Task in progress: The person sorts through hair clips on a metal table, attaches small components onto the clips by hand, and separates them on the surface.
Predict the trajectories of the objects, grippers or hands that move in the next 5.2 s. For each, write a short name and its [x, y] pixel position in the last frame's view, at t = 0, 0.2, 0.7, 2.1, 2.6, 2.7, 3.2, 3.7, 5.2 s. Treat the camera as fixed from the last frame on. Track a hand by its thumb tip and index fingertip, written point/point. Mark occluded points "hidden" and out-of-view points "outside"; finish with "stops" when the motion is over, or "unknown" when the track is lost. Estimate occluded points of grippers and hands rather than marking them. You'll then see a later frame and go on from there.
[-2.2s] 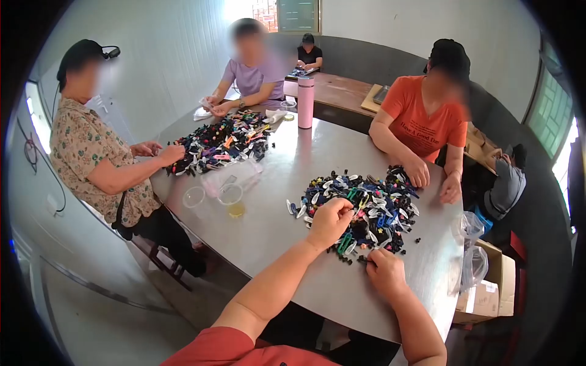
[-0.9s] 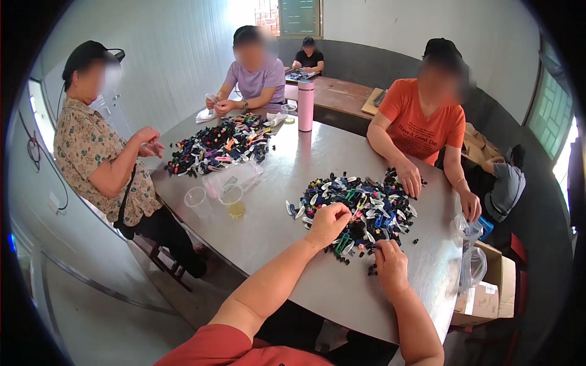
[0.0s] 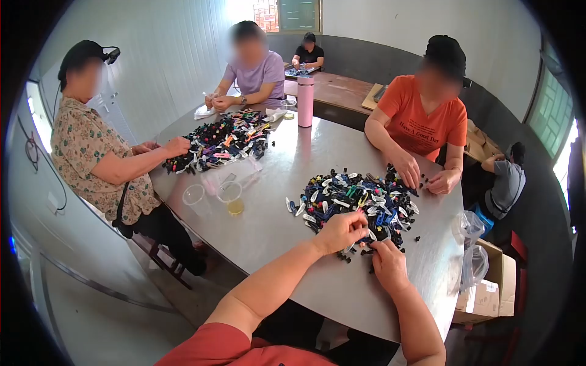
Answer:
pile of assorted hair clips: [353, 209] [353, 209] [353, 209] [353, 209] [353, 209] [353, 209] [353, 209] [360, 213] [364, 216]
left hand: [366, 232]/[366, 227] [365, 234]/[364, 231] [365, 236]/[362, 232] [364, 235]/[362, 230] [365, 236]/[363, 232] [365, 236]/[363, 233] [366, 236]/[362, 233] [320, 194]/[301, 188] [344, 256]/[345, 222]
right hand: [376, 253]/[373, 247] [375, 255]/[372, 247] [374, 256]/[371, 247] [374, 257]/[371, 248] [374, 255]/[372, 248] [374, 255]/[371, 248] [374, 255]/[372, 248] [374, 255]/[372, 247] [391, 243]/[392, 235]

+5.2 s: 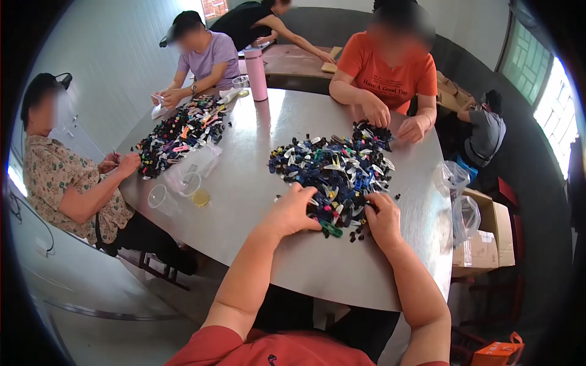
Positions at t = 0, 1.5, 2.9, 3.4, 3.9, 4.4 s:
left hand: [319, 228]/[314, 192] [348, 209]/[343, 176] [297, 205]/[294, 190] [302, 211]/[307, 202] [307, 202]/[309, 199] [316, 192]/[311, 194]
right hand: [369, 206]/[368, 197] [374, 206]/[374, 201] [369, 207]/[371, 200] [356, 216]/[356, 214] [372, 203]/[375, 199] [463, 184]/[462, 180]

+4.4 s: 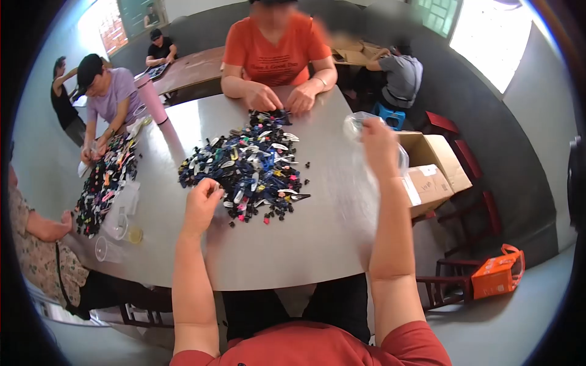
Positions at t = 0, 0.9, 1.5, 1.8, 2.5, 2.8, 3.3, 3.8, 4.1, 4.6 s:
left hand: [221, 191]/[217, 193] [230, 188]/[225, 189] [234, 196]/[234, 188] [233, 199]/[233, 190] [232, 202]/[231, 192] [232, 201]/[231, 192] [230, 199]/[230, 190] [230, 199]/[230, 190] [230, 198]/[230, 188] [216, 189]/[216, 181]
right hand: [368, 128]/[366, 125] [278, 194]/[283, 187] [277, 185]/[274, 178] [272, 188]/[262, 179] [273, 187]/[261, 180] [276, 187]/[260, 177] [279, 186]/[260, 175] [282, 186]/[264, 174] [280, 185]/[260, 173] [289, 181]/[274, 164]

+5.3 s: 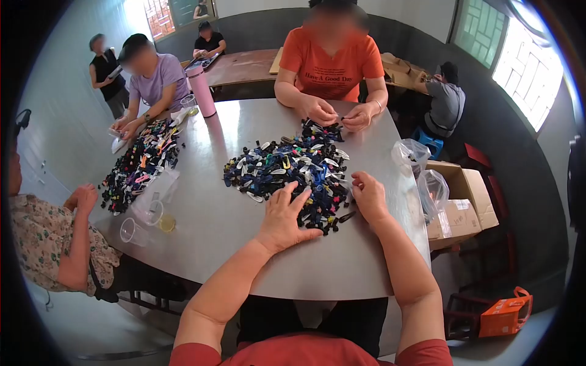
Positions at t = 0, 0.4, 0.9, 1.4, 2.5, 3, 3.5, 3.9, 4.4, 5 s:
left hand: [318, 232]/[309, 191] [351, 235]/[355, 213] [319, 162]/[318, 158] [315, 225]/[316, 194] [312, 190]/[309, 190] [302, 190]/[299, 192] [317, 206]/[314, 204] [324, 209]/[322, 208] [320, 204]/[319, 204] [299, 216]/[290, 206]
right hand: [357, 186]/[354, 175] [371, 179]/[369, 168] [356, 186]/[352, 174] [350, 192]/[345, 180] [348, 185]/[346, 179] [432, 184]/[434, 184] [353, 197]/[351, 189] [352, 196]/[350, 193] [440, 191]/[442, 192] [335, 210]/[335, 209]

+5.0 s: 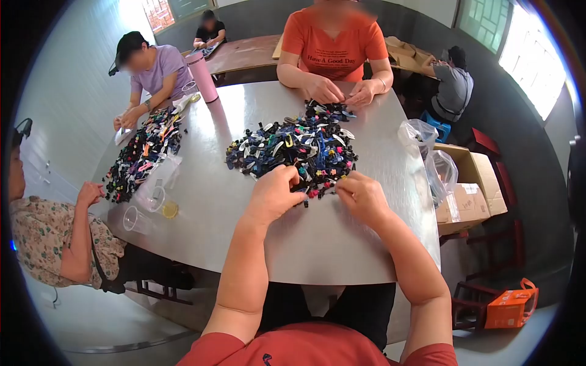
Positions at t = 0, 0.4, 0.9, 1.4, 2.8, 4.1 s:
white snap hair clip: hidden hidden [297, 175] [322, 179] hidden hidden
left hand: [302, 197]/[293, 186] [298, 178]/[296, 177] [307, 173]/[306, 173] [317, 179]/[317, 175] [299, 180]/[296, 175] [314, 179]/[314, 174]
right hand: [340, 189]/[339, 189] [349, 181]/[348, 178] [352, 185]/[348, 178] [453, 161]/[455, 157] [348, 174]/[350, 174] [325, 185]/[322, 175]

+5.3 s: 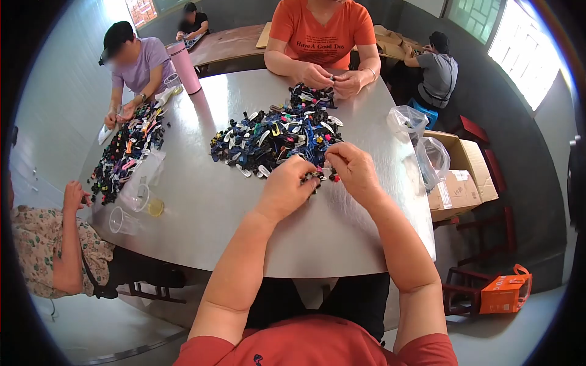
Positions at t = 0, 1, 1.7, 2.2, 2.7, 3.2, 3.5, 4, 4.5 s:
pale snap hair clip: hidden [324, 171] [317, 163] [387, 147] hidden hidden hidden hidden hidden
bunch of small black claw clips: hidden [354, 168] [354, 168] [354, 168] [354, 168] [345, 165] [365, 177] [346, 173] [364, 181]
slim dark hair clip: hidden hidden hidden hidden hidden hidden [347, 163] [344, 166] [359, 158]
left hand: [314, 181]/[313, 172] [310, 177]/[310, 176] [314, 170]/[316, 165] [315, 174]/[320, 170] [316, 180]/[317, 175] [315, 175]/[313, 174] [328, 187]/[332, 181] [318, 170]/[321, 165] [309, 161]/[309, 163]
right hand: [326, 159]/[324, 156] [422, 137]/[422, 133] [321, 164]/[319, 157] [397, 144]/[392, 142] [449, 152]/[448, 149] [349, 168]/[348, 159] [375, 176]/[368, 169] [350, 167]/[349, 164] [364, 164]/[363, 159]

